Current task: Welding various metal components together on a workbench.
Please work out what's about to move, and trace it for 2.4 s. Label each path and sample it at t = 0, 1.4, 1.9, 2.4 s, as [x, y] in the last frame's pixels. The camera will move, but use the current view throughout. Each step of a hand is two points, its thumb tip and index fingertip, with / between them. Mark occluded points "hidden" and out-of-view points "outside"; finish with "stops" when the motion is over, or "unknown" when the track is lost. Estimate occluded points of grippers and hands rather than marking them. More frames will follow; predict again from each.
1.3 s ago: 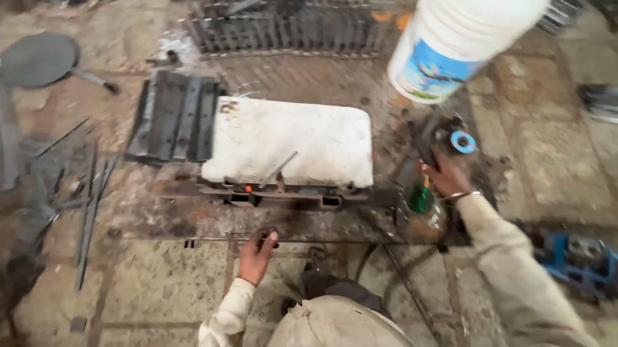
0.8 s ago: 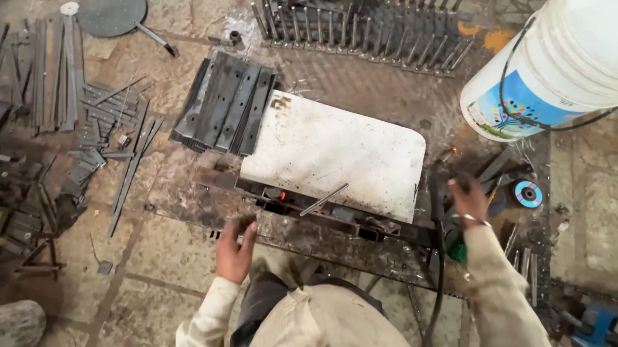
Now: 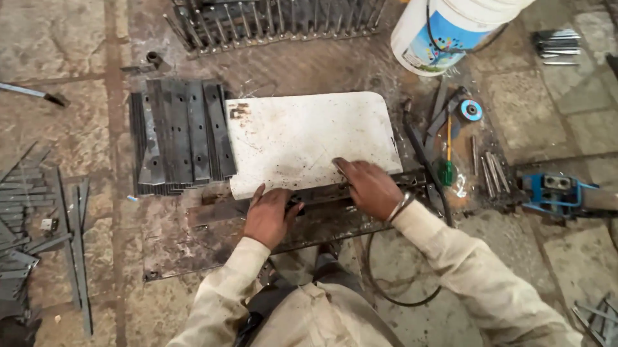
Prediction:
small rusty metal block: hidden hidden [351, 217] [368, 213]
right hand: [352, 185]/[341, 159] [328, 206]/[333, 190] [358, 227]/[359, 221] [400, 188]/[407, 169]

